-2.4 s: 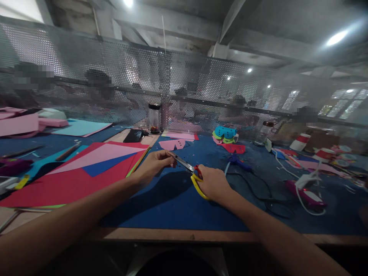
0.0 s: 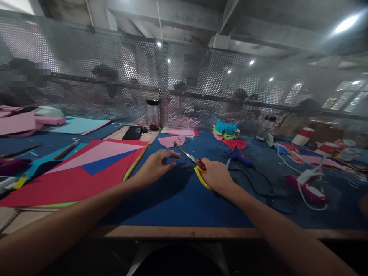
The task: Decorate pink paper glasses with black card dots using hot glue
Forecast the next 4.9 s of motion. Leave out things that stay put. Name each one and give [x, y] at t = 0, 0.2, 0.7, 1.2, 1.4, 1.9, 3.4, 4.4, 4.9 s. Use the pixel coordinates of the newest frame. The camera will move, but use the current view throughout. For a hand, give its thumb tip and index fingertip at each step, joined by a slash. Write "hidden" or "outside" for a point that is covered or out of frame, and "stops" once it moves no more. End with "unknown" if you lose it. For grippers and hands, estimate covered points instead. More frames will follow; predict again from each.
red and yellow scissors: [198, 166] [199, 164] [201, 163] [200, 164] [200, 164] [200, 164] [203, 159] [207, 156] [211, 150]
black card strip: hidden hidden [159, 165] [159, 165] [160, 164] [158, 166] [157, 157] [161, 163] [155, 172]
left hand: [176, 162]/[180, 159] [176, 160]/[177, 159] [162, 156]/[164, 149] [162, 173]/[163, 161] [161, 172]/[164, 161] [161, 175]/[165, 163] [153, 151]/[151, 153] [159, 159]/[157, 159] [147, 171]/[149, 172]
right hand: [198, 168]/[202, 167] [199, 168]/[203, 167] [200, 168]/[205, 168] [199, 168]/[204, 168] [198, 168]/[205, 168] [199, 168]/[204, 168] [200, 162]/[206, 162] [205, 159]/[211, 159] [210, 151]/[217, 153]

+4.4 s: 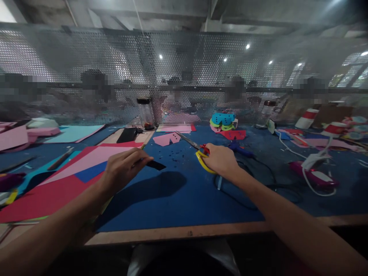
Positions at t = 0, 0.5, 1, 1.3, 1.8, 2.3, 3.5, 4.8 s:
red and yellow scissors: [200, 151] [205, 145] stops
black card strip: [154, 164] [149, 173] [145, 184] [143, 190] stops
pink paper glasses: [167, 139] [167, 139] [167, 139] [167, 139] [168, 139] [166, 138] [177, 144] [181, 149]
blue hot glue gun: [240, 150] [240, 150] [240, 150] [237, 148] [234, 144] [234, 147] [189, 153] [188, 158]
left hand: [150, 160]/[148, 160] [138, 174]/[140, 175] unknown
right hand: [200, 154]/[207, 154] [207, 146]/[215, 147] [204, 145]/[212, 144] [207, 142]/[213, 141] [234, 149]/[236, 145] [241, 151]/[241, 147] [189, 162]/[194, 161] [188, 167]/[194, 164]

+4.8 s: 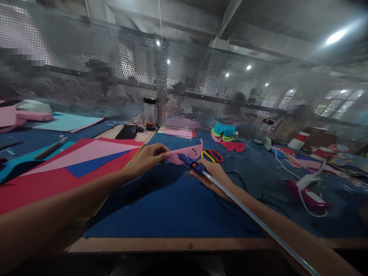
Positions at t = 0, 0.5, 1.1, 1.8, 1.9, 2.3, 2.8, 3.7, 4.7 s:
pink paper glasses: [185, 153] [185, 153] [185, 153] [185, 153] [185, 153] [184, 153] [173, 138] [168, 138] [168, 139]
blue hot glue gun: [193, 164] [193, 164] [193, 164] [193, 165] [193, 165] [193, 163] [201, 158] [199, 163] [199, 162]
left hand: [171, 154]/[169, 155] [171, 155]/[169, 156] [172, 154]/[170, 156] [172, 155]/[170, 156] [172, 155]/[170, 156] [171, 154]/[169, 155] [162, 142]/[158, 143] [158, 142]/[155, 142] [160, 143]/[155, 143]
right hand: [191, 173]/[197, 171] [191, 174]/[197, 171] [192, 175]/[199, 172] [193, 174]/[199, 172] [193, 174]/[199, 172] [192, 172]/[200, 172] [195, 167]/[199, 167] [197, 172]/[204, 176] [196, 171]/[203, 174]

